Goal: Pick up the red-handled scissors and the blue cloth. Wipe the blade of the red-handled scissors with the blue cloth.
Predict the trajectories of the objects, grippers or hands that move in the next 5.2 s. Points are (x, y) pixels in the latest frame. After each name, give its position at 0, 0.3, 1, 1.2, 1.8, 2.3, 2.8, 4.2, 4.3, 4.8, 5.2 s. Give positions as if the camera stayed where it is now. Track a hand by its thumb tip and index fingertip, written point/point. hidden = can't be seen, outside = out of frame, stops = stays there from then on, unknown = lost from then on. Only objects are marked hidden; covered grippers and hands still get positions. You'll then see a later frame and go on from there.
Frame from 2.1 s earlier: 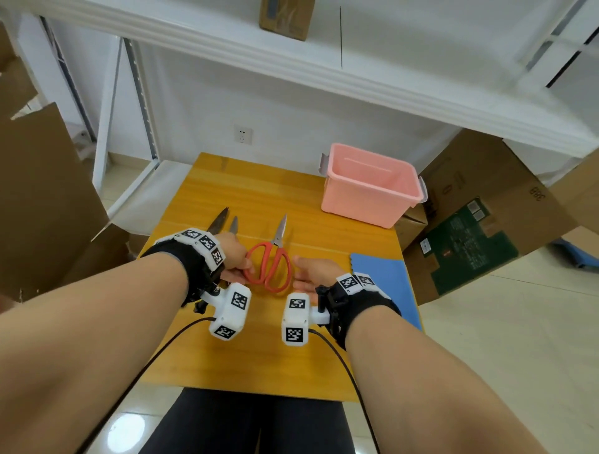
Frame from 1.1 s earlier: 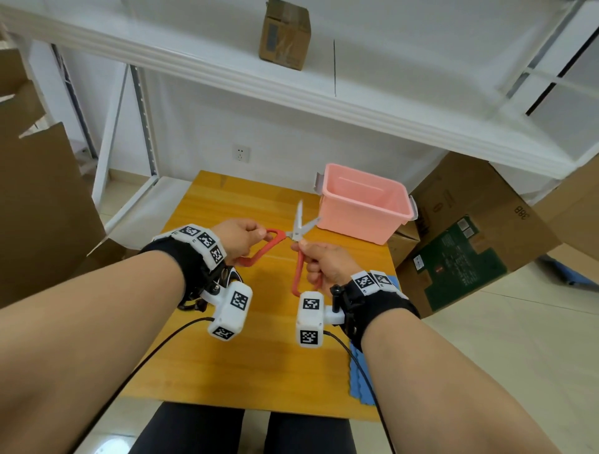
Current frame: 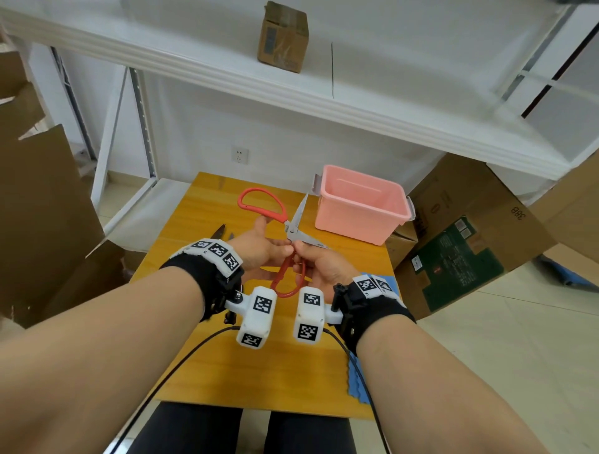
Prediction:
red-handled scissors: (285, 234) (285, 234) (276, 248) (278, 251) (275, 249) (268, 243) (267, 230) (280, 231) stops
blue cloth: (373, 332) (373, 332) (373, 332) (373, 327) (357, 333) (331, 325) (304, 294) (291, 293) (289, 293) stops
left hand: (294, 252)/(281, 217) (285, 253)/(278, 219) (279, 263)/(276, 233) (281, 265)/(279, 236) (279, 263)/(276, 234) (271, 257)/(268, 226) (269, 245)/(267, 215) (275, 251)/(288, 217) (275, 250)/(288, 215) (272, 250)/(284, 215) (275, 254)/(290, 218)
right hand: (294, 245)/(291, 248) (297, 241)/(288, 250) (356, 305)/(355, 307) (356, 314)/(356, 315) (324, 302)/(330, 303) (333, 281)/(335, 279) (326, 245)/(323, 247) (292, 245)/(296, 246) (292, 251)/(296, 245) (302, 241)/(288, 242) (288, 236)/(290, 248)

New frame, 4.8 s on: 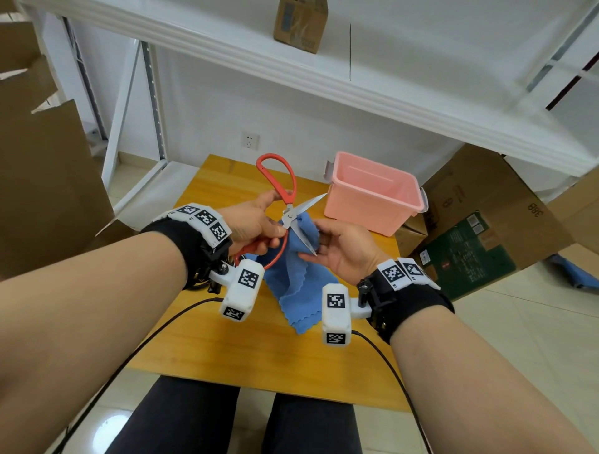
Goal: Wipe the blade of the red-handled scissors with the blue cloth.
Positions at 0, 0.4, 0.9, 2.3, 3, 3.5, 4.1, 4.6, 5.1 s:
red-handled scissors: (286, 213) (290, 216) (294, 218) (291, 213) (288, 214) (290, 212) (287, 215) (282, 211) (273, 206)
left hand: (281, 233)/(295, 199) (284, 237)/(301, 201) (284, 242)/(304, 205) (287, 234)/(297, 205) (283, 235)/(294, 204) (287, 234)/(298, 203) (285, 236)/(294, 204) (283, 232)/(288, 202) (270, 224)/(275, 193)
right hand: (312, 226)/(298, 226) (298, 219)/(300, 232) (304, 235)/(301, 240) (293, 218)/(299, 241) (295, 226)/(296, 238) (295, 217)/(303, 236) (298, 227)/(294, 236) (300, 222)/(312, 235) (315, 226)/(317, 240)

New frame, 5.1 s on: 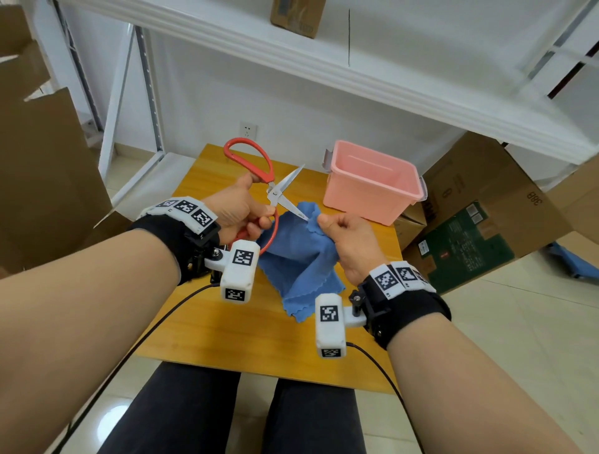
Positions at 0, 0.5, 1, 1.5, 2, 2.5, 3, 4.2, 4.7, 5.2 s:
red-handled scissors: (271, 194) (268, 180) (267, 189) (283, 188) (284, 190) (287, 194) (272, 188) (284, 206) (287, 208) (290, 210)
blue cloth: (300, 257) (310, 258) (301, 256) (303, 266) (304, 271) (306, 272) (325, 257) (314, 266) (311, 271) (315, 275)
left hand: (269, 211)/(274, 181) (272, 198)/(269, 168) (281, 191)/(276, 194) (294, 196)/(299, 195) (292, 200)/(297, 198) (294, 204)/(301, 203) (279, 198)/(286, 194) (283, 218)/(288, 220) (287, 222)/(296, 222) (292, 224)/(300, 225)
right hand: (314, 214)/(316, 227) (335, 189)/(343, 201) (311, 197)/(310, 192) (300, 207)/(298, 198) (308, 213)/(305, 209) (307, 215)/(299, 205) (341, 186)/(337, 190) (320, 216)/(314, 218) (296, 214)/(295, 213) (301, 218)/(298, 220)

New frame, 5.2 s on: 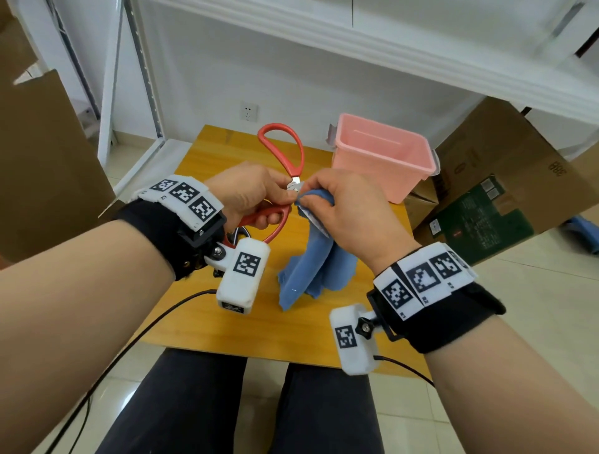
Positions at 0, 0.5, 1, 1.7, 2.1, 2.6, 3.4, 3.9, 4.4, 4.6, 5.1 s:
red-handled scissors: (291, 185) (270, 175) (260, 186) (266, 199) (264, 196) (271, 200) (261, 198) (265, 212) (272, 214) (269, 214) (273, 217)
blue cloth: (320, 255) (331, 243) (315, 250) (303, 265) (311, 272) (313, 275) (326, 263) (313, 280) (307, 286) stops
left hand: (294, 201)/(302, 202) (277, 186)/(286, 182) (272, 191)/(278, 188) (278, 206)/(280, 203) (272, 206)/(276, 200) (280, 211)/(284, 205) (262, 210)/(278, 205) (269, 226)/(273, 225) (271, 229)/(275, 219) (268, 228)/(273, 222) (275, 234)/(278, 231)
right hand: (303, 193)/(300, 196) (332, 176)/(329, 176) (318, 181)/(317, 176) (294, 212)/(295, 206) (298, 216)/(299, 212) (293, 217)/(299, 216) (322, 192)/(323, 190) (295, 223)/(303, 227) (279, 228)/(294, 245) (278, 230)/(293, 248) (277, 233)/(298, 246)

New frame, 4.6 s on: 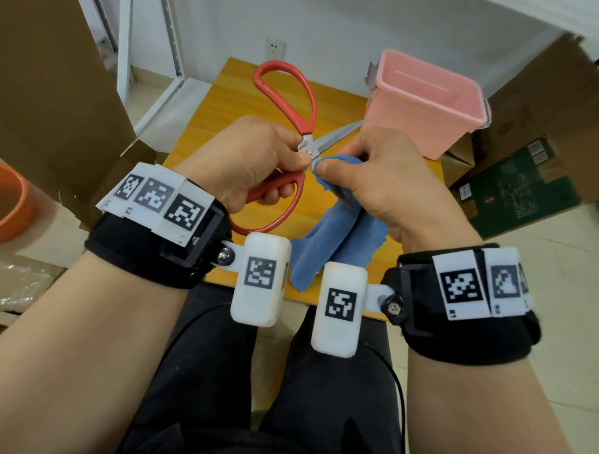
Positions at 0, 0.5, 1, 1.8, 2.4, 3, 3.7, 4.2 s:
red-handled scissors: (305, 147) (310, 150) (300, 148) (305, 149) (295, 144) (293, 132) (278, 119) (279, 116)
blue cloth: (342, 227) (340, 226) (339, 236) (338, 229) (337, 238) (327, 231) (332, 209) (315, 213)
left hand: (303, 162)/(308, 157) (310, 169)/(315, 166) (302, 167)/(305, 162) (305, 165)/(306, 155) (297, 162)/(303, 158) (295, 149)/(302, 152) (279, 135)/(285, 135) (281, 131)/(279, 135)
right hand: (315, 163)/(330, 185) (315, 166)/(334, 184) (317, 183)/(334, 197) (314, 159)/(332, 172) (322, 181)/(339, 187) (329, 184)/(345, 179) (346, 162)/(353, 149) (321, 162)/(340, 147)

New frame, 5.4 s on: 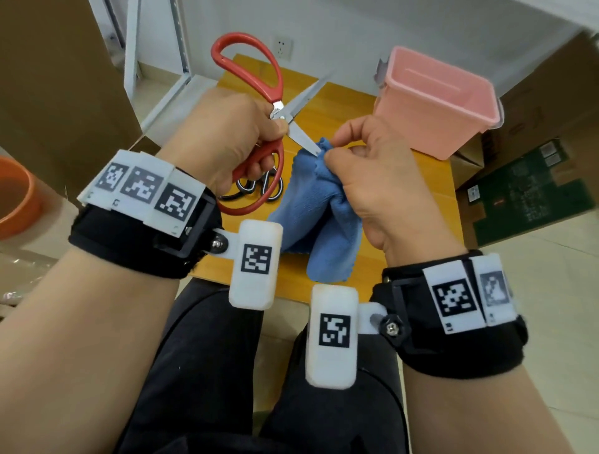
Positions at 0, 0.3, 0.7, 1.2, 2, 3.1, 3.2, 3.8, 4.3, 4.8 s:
red-handled scissors: (277, 114) (281, 115) (285, 108) (281, 113) (280, 106) (266, 83) (273, 84) (280, 97) (290, 105) (286, 114)
blue cloth: (318, 212) (322, 215) (321, 213) (321, 215) (312, 213) (312, 221) (314, 214) (327, 212) (321, 221) (308, 222)
left hand: (282, 128)/(285, 125) (285, 131)/(288, 129) (285, 124)/(284, 121) (285, 131)/(289, 131) (282, 125)/(279, 127) (266, 98)/(268, 89) (274, 100)/(279, 94) (282, 111)/(285, 111) (290, 122)/(294, 122) (287, 128)/(291, 128)
right hand: (330, 157)/(331, 145) (338, 165)/(340, 152) (326, 145)/(351, 145) (334, 166)/(347, 144) (328, 135)/(329, 134) (337, 183)/(337, 166) (340, 167)/(340, 152) (332, 148)/(331, 143) (314, 152)/(320, 146) (310, 161)/(307, 134)

